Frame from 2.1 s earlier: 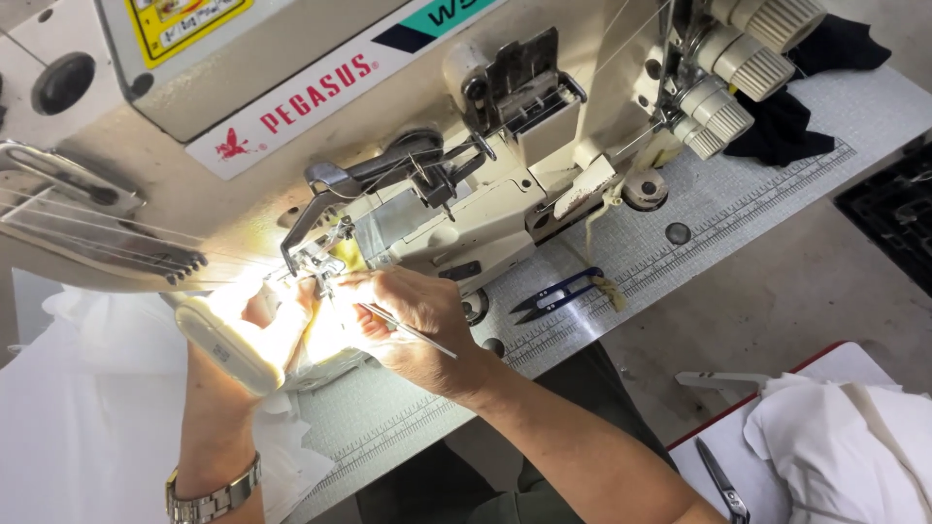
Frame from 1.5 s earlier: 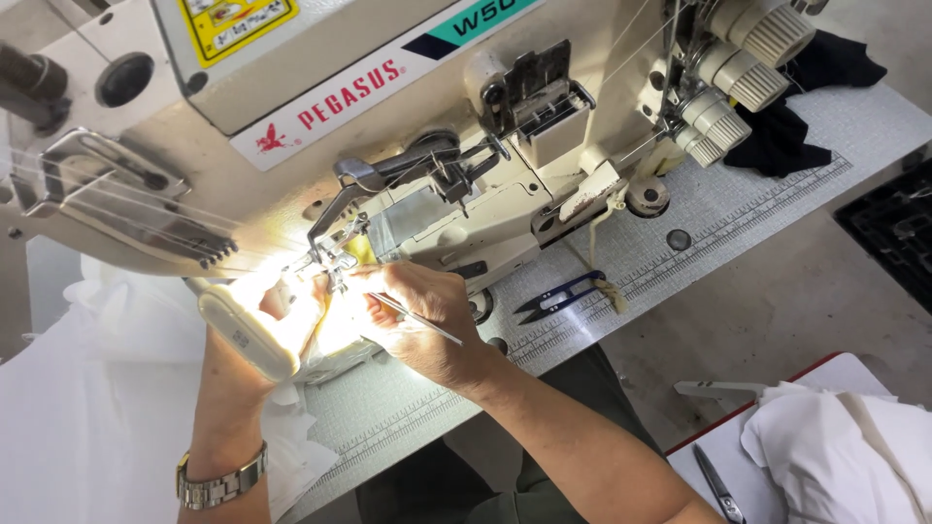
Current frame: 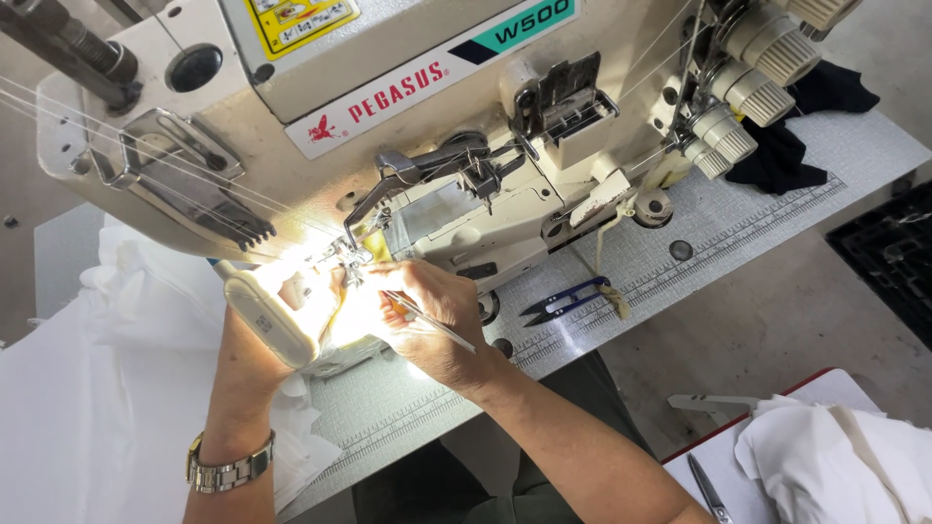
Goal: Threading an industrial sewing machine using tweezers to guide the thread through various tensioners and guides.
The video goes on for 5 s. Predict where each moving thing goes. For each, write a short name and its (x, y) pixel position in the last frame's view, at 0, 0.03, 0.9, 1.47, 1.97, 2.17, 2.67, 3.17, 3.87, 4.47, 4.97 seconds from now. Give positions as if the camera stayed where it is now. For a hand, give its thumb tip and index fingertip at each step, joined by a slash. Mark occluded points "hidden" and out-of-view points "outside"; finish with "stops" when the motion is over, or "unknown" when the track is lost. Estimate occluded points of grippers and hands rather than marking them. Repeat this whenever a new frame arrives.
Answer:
metal tweezers: (419, 316) (419, 316) (471, 326) (446, 292) (544, 358) (556, 396) (536, 330) (571, 345) (482, 334) (464, 338) (459, 344)
blue thread snips: (564, 301) (564, 301) (564, 301) (564, 301) (564, 301) (564, 301) (564, 301) (510, 315) (431, 335) (423, 339) (419, 342)
white sewing thread: (358, 279) (358, 280) (401, 270) (378, 315) (371, 320) stops
left hand: (329, 368)/(325, 355) (329, 368)/(325, 355) (320, 331)/(327, 300) (293, 301)/(294, 292) unknown
right hand: (369, 284)/(371, 285) (369, 283)/(372, 286) (431, 320)/(400, 313) (387, 317)/(380, 327) (490, 384)/(470, 390) (524, 434)/(503, 441) (544, 331)/(515, 337) (587, 325)/(562, 314) (448, 338)/(505, 351) (434, 349)/(490, 359) (436, 352)/(489, 356)

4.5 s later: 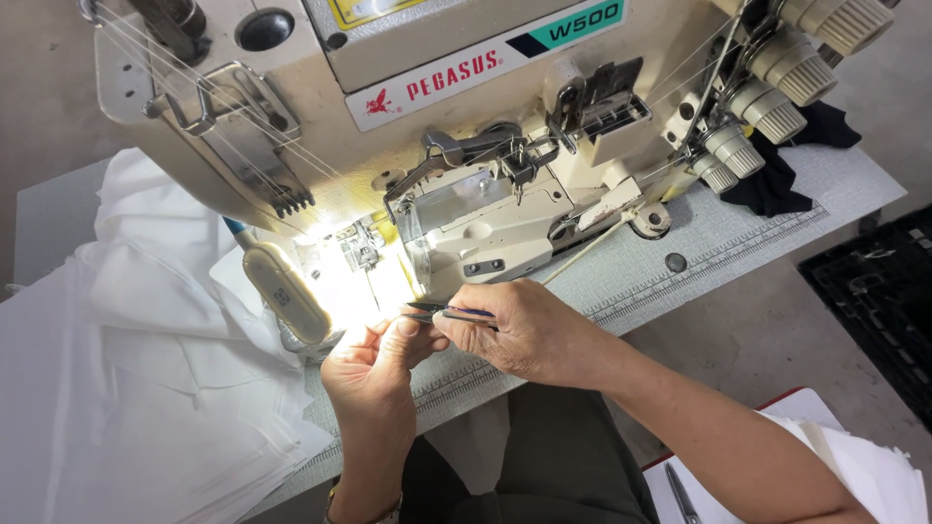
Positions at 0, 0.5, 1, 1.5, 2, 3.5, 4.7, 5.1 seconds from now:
metal tweezers: (469, 316) (464, 322) (530, 340) (635, 344) (451, 367) (443, 360) (451, 290) (450, 287)
blue thread snips: (434, 310) (430, 312) (523, 314) (545, 317) stops
white sewing thread: (374, 297) (374, 297) (376, 301) (376, 297) (375, 288) (370, 289) (382, 263) (380, 261)
left hand: (411, 319)/(420, 313) (410, 314)/(420, 309) (378, 409)/(392, 411) (381, 328)/(384, 326) (379, 300)/(373, 281) (373, 298)/(364, 285) (303, 265)/(331, 263) (323, 266)/(345, 264)
right hand: (440, 324)/(493, 337) (440, 328)/(491, 335) (548, 330)/(545, 326) (570, 325)/(531, 317) (398, 340)/(395, 327) (383, 328)/(379, 313) (398, 268)/(398, 264) (404, 267)/(406, 264)

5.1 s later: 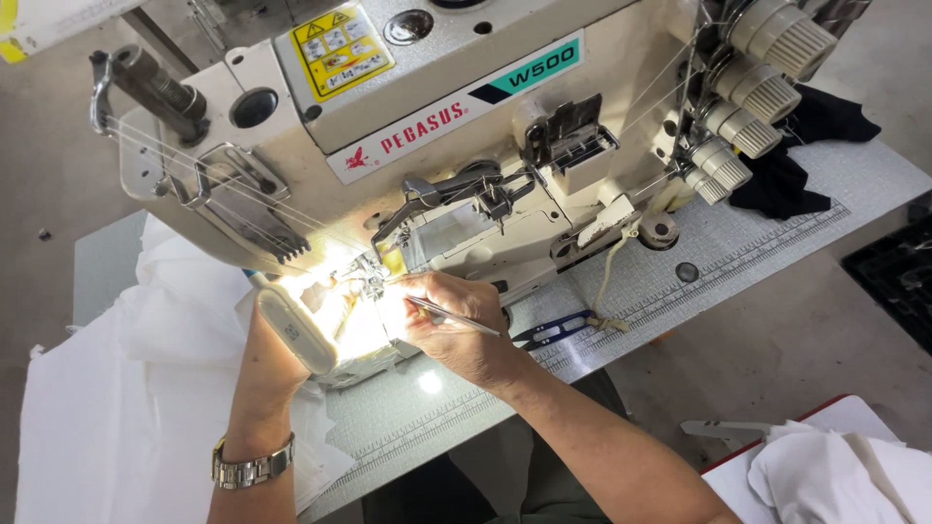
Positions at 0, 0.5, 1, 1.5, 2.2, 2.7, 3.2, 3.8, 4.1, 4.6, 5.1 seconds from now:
left hand: (327, 300)/(346, 297) (332, 311)/(343, 305) (333, 317)/(336, 308) (345, 320)/(344, 308) (351, 328)/(343, 312) (353, 319)/(340, 299) (350, 311)/(330, 289) (359, 320)/(333, 287) (366, 325)/(324, 281) (369, 328)/(310, 272) (361, 339)/(326, 273)

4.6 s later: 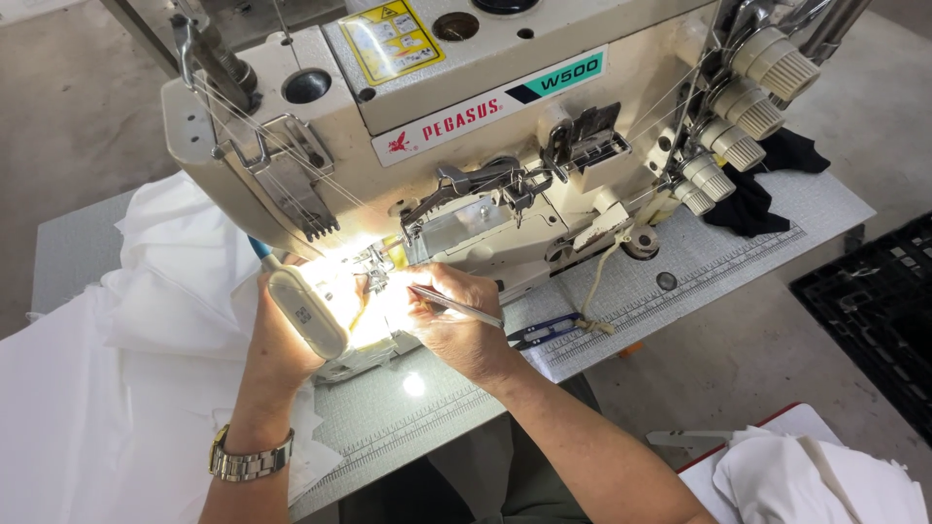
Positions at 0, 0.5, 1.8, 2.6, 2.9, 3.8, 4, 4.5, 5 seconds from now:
left hand: (367, 315)/(317, 251) (357, 326)/(329, 257) (360, 315)/(334, 251) (365, 300)/(343, 280) (364, 296)/(341, 278) (353, 303)/(326, 262) (348, 298)/(319, 257) (359, 288)/(338, 247) (368, 293)/(352, 254)

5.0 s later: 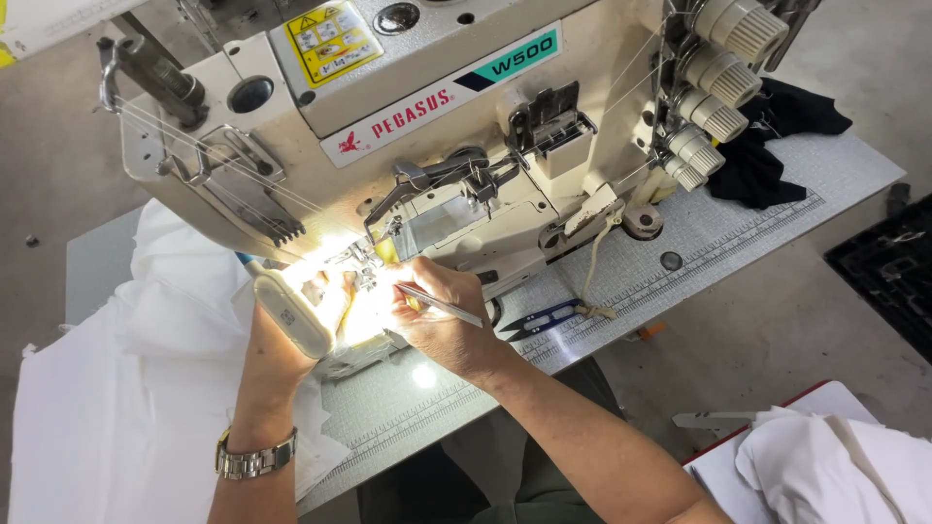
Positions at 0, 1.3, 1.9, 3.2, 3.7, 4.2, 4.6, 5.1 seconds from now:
left hand: (352, 295)/(329, 257) (353, 299)/(337, 268) (356, 307)/(341, 278) (355, 317)/(347, 296) (354, 314)/(347, 295) (354, 315)/(349, 299) (333, 315)/(330, 302) (306, 286)/(307, 286)
right hand: (399, 289)/(400, 288) (396, 282)/(394, 277) (394, 279)/(392, 278) (383, 280)/(384, 275) (379, 281)/(379, 276) (386, 286)/(384, 278) (385, 281)/(384, 275) (382, 282)/(380, 272)

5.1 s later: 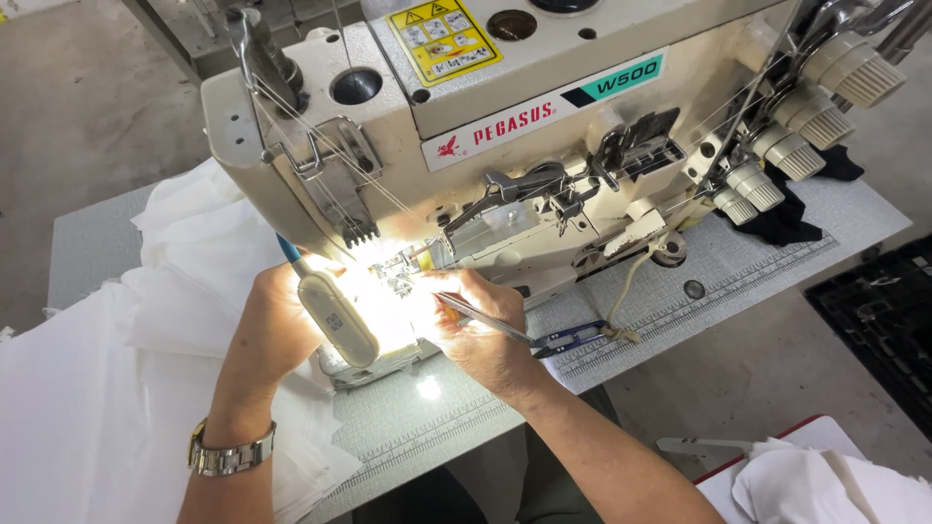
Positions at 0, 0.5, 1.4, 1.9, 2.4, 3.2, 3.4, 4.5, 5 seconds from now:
left hand: (340, 290)/(342, 290) (339, 302)/(322, 268) (356, 308)/(340, 271) (359, 307)/(342, 267) (358, 307)/(340, 266) (364, 310)/(347, 266) (365, 309)/(348, 265) (368, 318)/(348, 272) (365, 315)/(340, 269)

